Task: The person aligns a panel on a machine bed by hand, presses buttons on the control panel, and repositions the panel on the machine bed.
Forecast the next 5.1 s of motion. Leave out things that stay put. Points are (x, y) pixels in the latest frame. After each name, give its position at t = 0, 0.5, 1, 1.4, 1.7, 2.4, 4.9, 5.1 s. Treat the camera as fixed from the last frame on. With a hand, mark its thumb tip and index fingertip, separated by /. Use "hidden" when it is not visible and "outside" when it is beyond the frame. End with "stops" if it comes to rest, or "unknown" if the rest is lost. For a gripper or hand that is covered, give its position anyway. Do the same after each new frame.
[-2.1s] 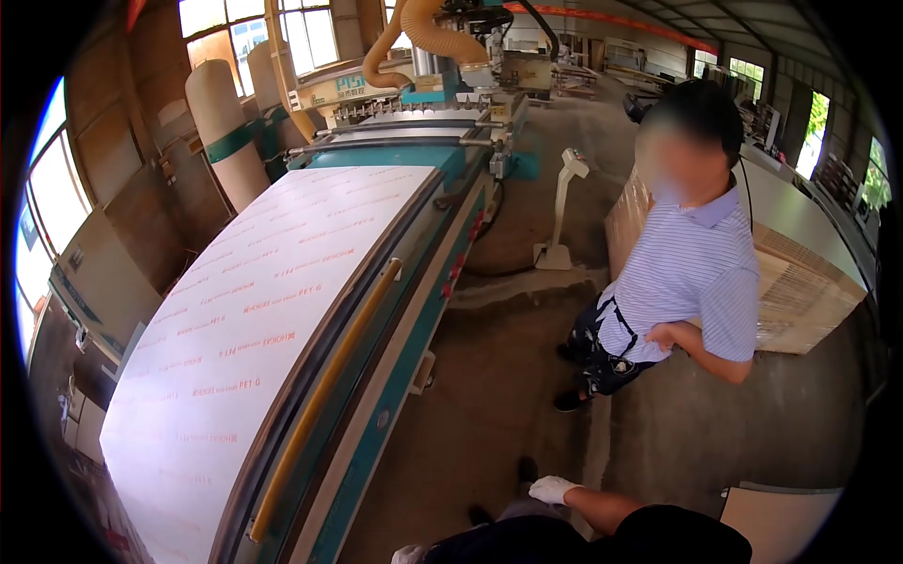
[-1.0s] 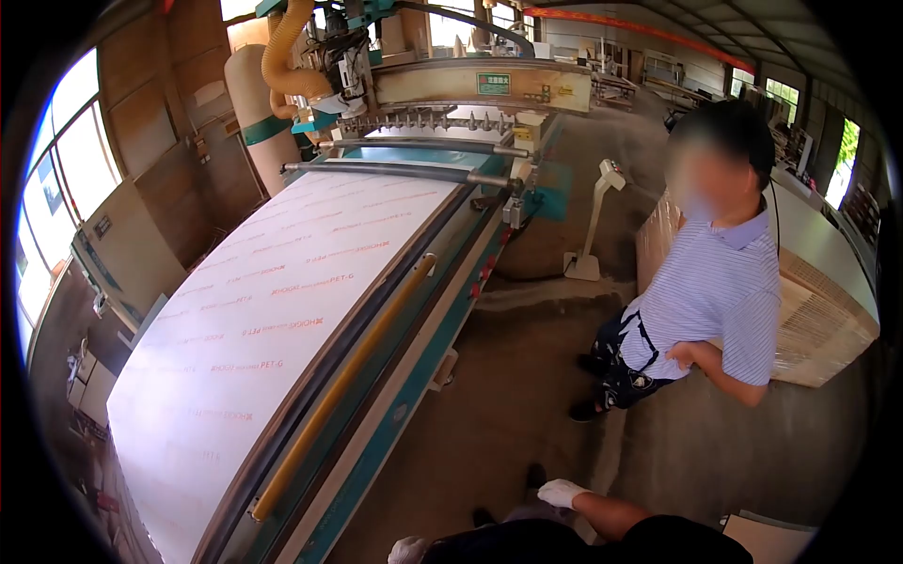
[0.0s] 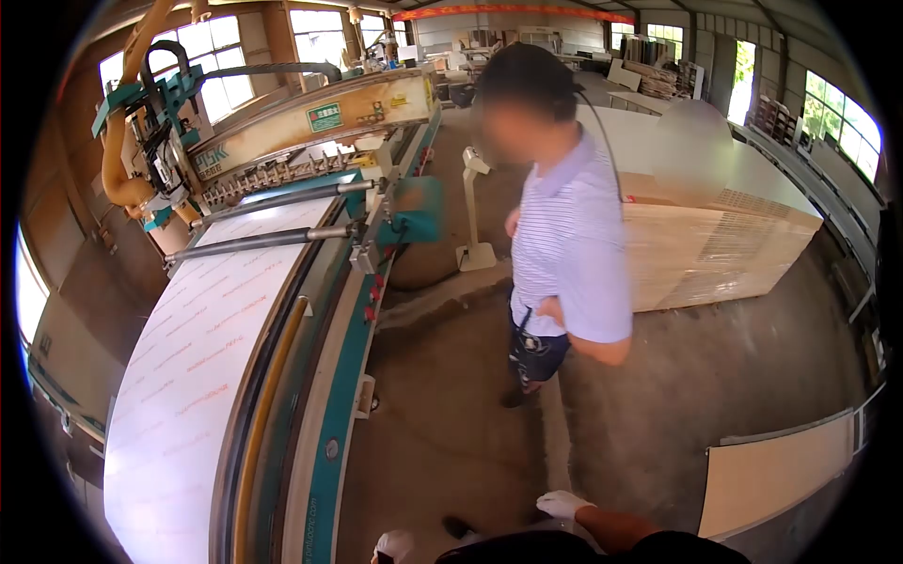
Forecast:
left hand: (405, 537)/(410, 537) (529, 495)/(523, 498) (539, 444)/(535, 450) (523, 369)/(521, 378) (512, 364)/(511, 374) (540, 261)/(536, 270) unknown
right hand: (539, 506)/(537, 505) (644, 499)/(644, 499) (640, 476)/(639, 477) (641, 355)/(639, 357) (613, 317)/(611, 320) (599, 137)/(596, 134) unknown

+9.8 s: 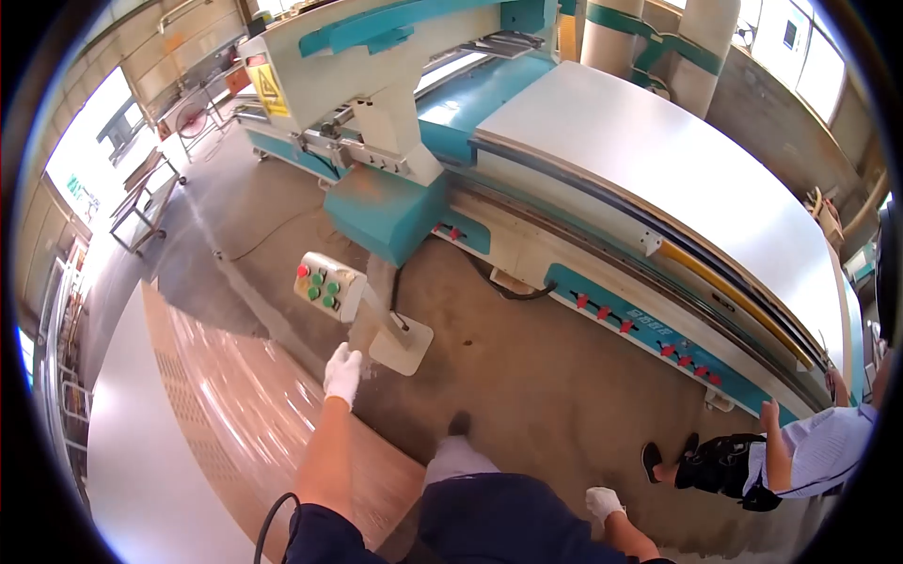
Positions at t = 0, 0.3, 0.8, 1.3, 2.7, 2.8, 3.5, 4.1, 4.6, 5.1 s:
left hand: (356, 354)/(344, 345) (319, 303)/(325, 306) (309, 292)/(320, 305) (340, 353)/(337, 352) (585, 453)/(577, 440) (615, 457)/(608, 448) (729, 473)/(718, 465) (737, 545)/(728, 540) (748, 514)/(738, 509) (756, 520)/(745, 517)
right hand: (587, 500)/(588, 501) (520, 430)/(521, 425) (556, 440)/(555, 444) (529, 422)/(530, 421) (783, 486)/(793, 492) (779, 504)/(783, 515) (792, 521)/(791, 524) unknown

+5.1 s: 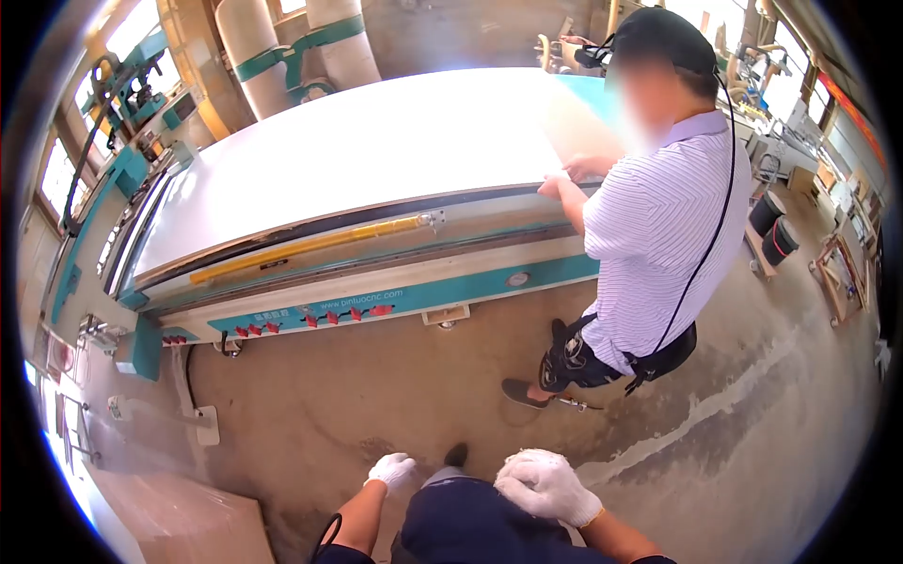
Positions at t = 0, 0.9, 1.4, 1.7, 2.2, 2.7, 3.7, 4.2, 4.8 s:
left hand: (413, 463)/(406, 459) (453, 479)/(442, 474) (480, 476)/(470, 467) (491, 489)/(486, 486) (505, 523)/(492, 515) outside/(501, 562) (623, 553)/(609, 548) outside outside
right hand: (504, 486)/(508, 485) (556, 482)/(556, 480) (586, 479)/(585, 479) (608, 495)/(607, 495) (617, 527)/(617, 526) outside (656, 539)/(641, 531) outside/(636, 560) outside

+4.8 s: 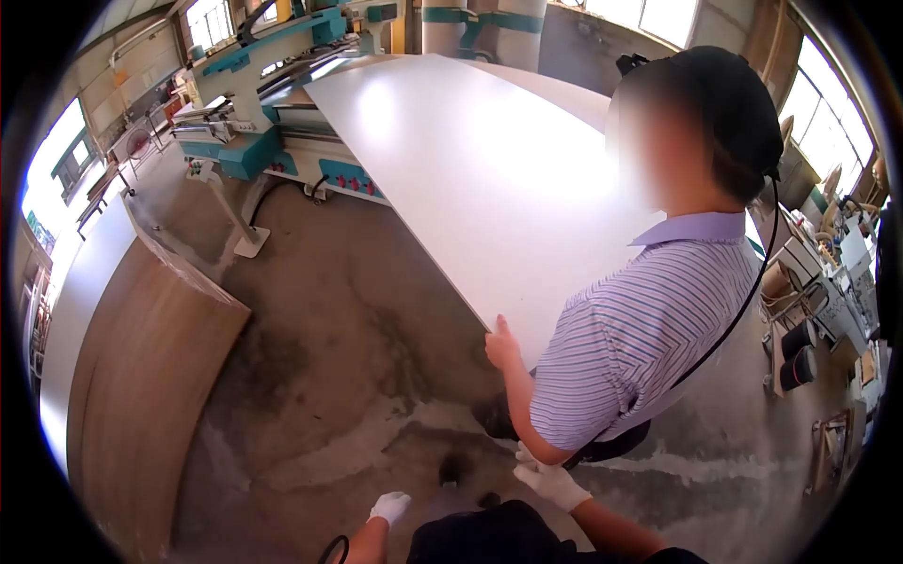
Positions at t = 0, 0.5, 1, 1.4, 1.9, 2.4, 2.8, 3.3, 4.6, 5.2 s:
left hand: (407, 499)/(406, 500) (435, 520)/(430, 514) (404, 502)/(402, 497) (350, 469)/(353, 468) (358, 447)/(361, 444) (361, 451)/(363, 447) (374, 464)/(377, 458) (381, 466)/(381, 457) (447, 448)/(444, 438) (474, 472)/(465, 468)
right hand: (518, 474)/(520, 456) (529, 503)/(530, 481) (517, 432)/(507, 412) (424, 397)/(435, 372) (392, 398)/(399, 374) (433, 445)/(439, 429) (442, 456)/(445, 439) (478, 461)/(481, 445) (562, 475)/(560, 467) (639, 439)/(633, 429)

